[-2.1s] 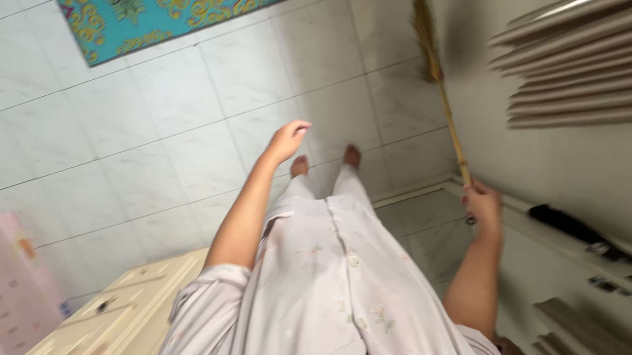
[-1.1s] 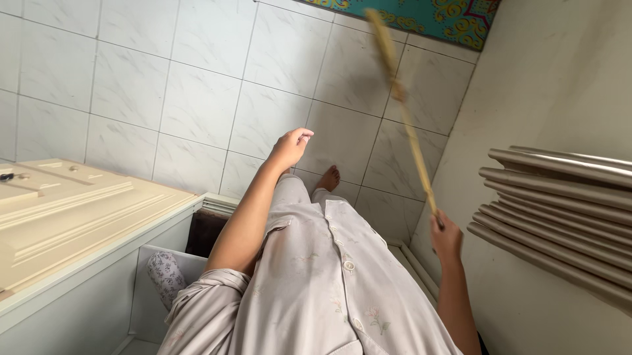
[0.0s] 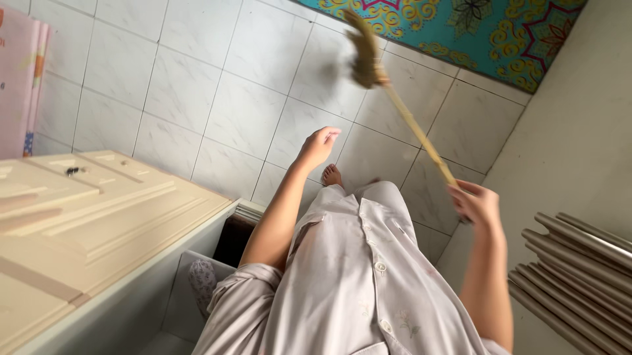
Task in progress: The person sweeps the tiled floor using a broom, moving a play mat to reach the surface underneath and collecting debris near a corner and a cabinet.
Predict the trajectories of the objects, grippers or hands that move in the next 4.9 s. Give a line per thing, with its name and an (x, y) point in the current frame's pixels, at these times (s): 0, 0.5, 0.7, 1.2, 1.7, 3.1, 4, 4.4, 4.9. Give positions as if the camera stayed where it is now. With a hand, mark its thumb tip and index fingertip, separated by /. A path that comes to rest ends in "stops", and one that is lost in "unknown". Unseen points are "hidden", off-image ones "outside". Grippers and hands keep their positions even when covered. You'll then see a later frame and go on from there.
straw broom with bamboo handle: (391, 93) (508, 150) (454, 100) (401, 35) (530, 129) (404, 82) (250, 209) (267, 152) (239, 189)
left hand: (333, 136)/(337, 132) (405, 96)/(406, 95) (417, 82)/(419, 81) (398, 75)/(399, 72) (451, 75)/(453, 72) (307, 131)/(307, 125) (250, 226)/(250, 220) (254, 249)/(253, 241) (240, 241)/(239, 233)
right hand: (449, 189)/(455, 184) (494, 181)/(497, 190) (452, 146)/(453, 148) (482, 116)/(481, 112) (524, 170)/(527, 171) (432, 109)/(438, 111) (327, 182)/(334, 187) (319, 144)/(320, 145) (315, 175)/(329, 178)

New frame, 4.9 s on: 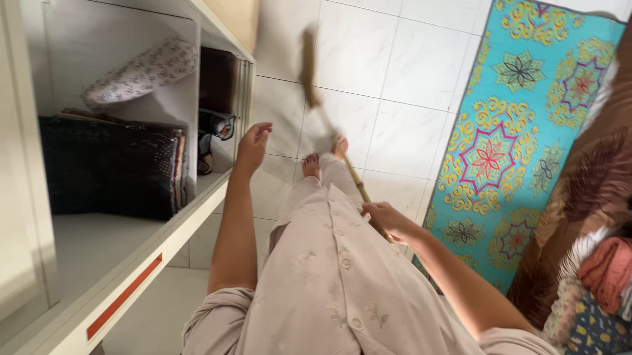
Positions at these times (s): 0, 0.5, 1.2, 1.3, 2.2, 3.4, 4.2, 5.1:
straw broom with bamboo handle: (322, 114) (305, 111) (415, 24) outside outside outside outside outside
left hand: (265, 131)/(270, 124) (261, 120)/(264, 113) (299, 64)/(301, 58) (297, 56)/(299, 51) outside outside outside outside
right hand: (364, 202)/(362, 213) (328, 139)/(328, 142) (389, 80)/(393, 85) (377, 97)/(372, 95) (324, 18)/(325, 22) outside outside outside

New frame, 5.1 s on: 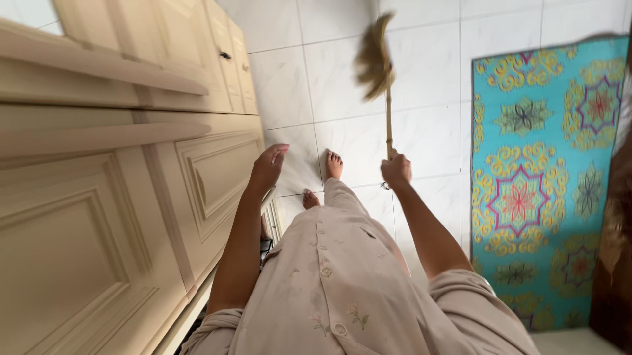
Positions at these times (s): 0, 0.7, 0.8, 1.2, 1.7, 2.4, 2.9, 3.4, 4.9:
straw broom with bamboo handle: (389, 95) (359, 169) (371, 142) (423, 82) (431, 253) (394, 144) (462, 144) (419, 220) (485, 111)
left hand: (283, 153)/(287, 148) (327, 134)/(330, 131) (335, 131)/(339, 126) (359, 102)/(365, 99) (407, 151)/(414, 156) (392, 116)/(393, 119) (406, 111)/(409, 113) (421, 107)/(422, 108) (477, 92)/(476, 93)
right hand: (383, 162)/(388, 153) (372, 203)/(374, 194) (381, 190)/(384, 181) (410, 199)/(415, 192) outside (353, 159)/(352, 165) (392, 231)/(399, 230) (397, 233)/(394, 234) (456, 153)/(455, 159)

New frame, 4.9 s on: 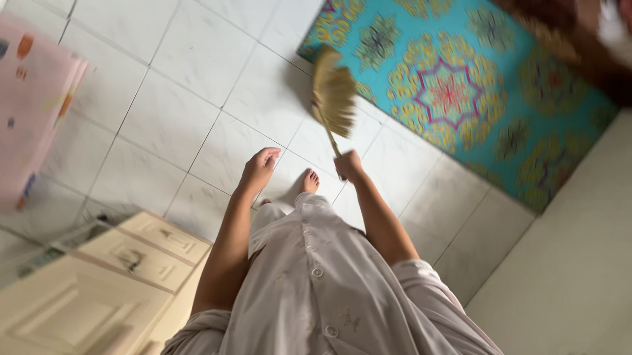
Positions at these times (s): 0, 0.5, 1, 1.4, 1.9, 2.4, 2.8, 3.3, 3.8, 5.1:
straw broom with bamboo handle: (322, 116) (212, 117) (207, 226) (224, 93) (79, 162) (147, 184) (97, 100) (6, 249) (43, 120) outside
left hand: (274, 155)/(278, 151) (198, 199)/(201, 190) (172, 226)/(177, 218) (146, 211)/(149, 202) (101, 217)/(105, 208) (64, 243)/(71, 234) (41, 244)/(47, 234) outside outside outside
right hand: (337, 162)/(341, 165) (287, 201)/(295, 202) (259, 229)/(264, 232) (264, 125)/(265, 122) (159, 207)/(173, 212) (190, 204)/(196, 209) (150, 183)/(157, 185) (61, 248)/(68, 252) (90, 173)/(96, 169) outside

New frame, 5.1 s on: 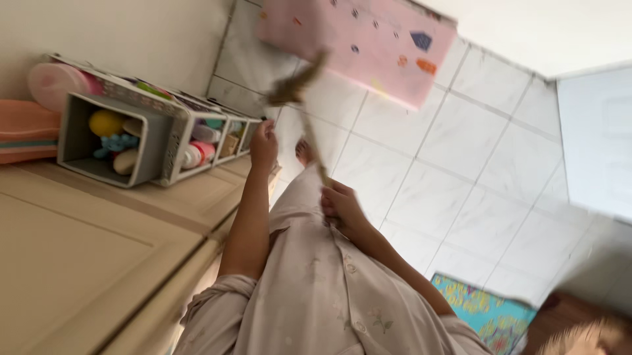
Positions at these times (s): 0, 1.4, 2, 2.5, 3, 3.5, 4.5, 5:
straw broom with bamboo handle: (304, 116) (365, 122) (300, 147) (288, 145) (433, 176) (497, 149) (475, 83) (510, 93)
folded pink play mat: (357, 41) (357, 41) (357, 41) (357, 41) (357, 41) (357, 41) (346, 33) (370, 15)
left hand: (271, 131)/(275, 123) (264, 126)/(268, 120) (255, 138)/(257, 130) (273, 146)/(277, 139) (292, 139)/(297, 132) (351, 104)/(352, 105) (359, 82)/(355, 94) (368, 54)/(368, 57)
right hand: (323, 190)/(324, 192) (383, 179)/(380, 182) (335, 184)/(334, 187) (340, 222)/(337, 218) (420, 228)/(416, 225) (441, 173)/(432, 178) (396, 98)/(386, 103) (410, 114)/(399, 119)

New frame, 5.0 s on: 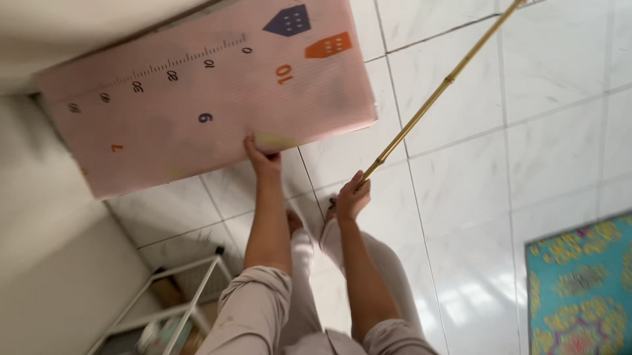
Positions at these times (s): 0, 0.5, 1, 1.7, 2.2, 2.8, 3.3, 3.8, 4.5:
straw broom with bamboo handle: (484, 41) outside outside outside outside outside outside outside outside
folded pink play mat: (207, 94) (325, 290) outside outside outside outside outside outside outside
left hand: (250, 136)/(256, 128) outside outside/(331, 344) outside outside outside outside outside outside
right hand: (359, 172)/(352, 185) outside outside outside outside outside outside outside outside

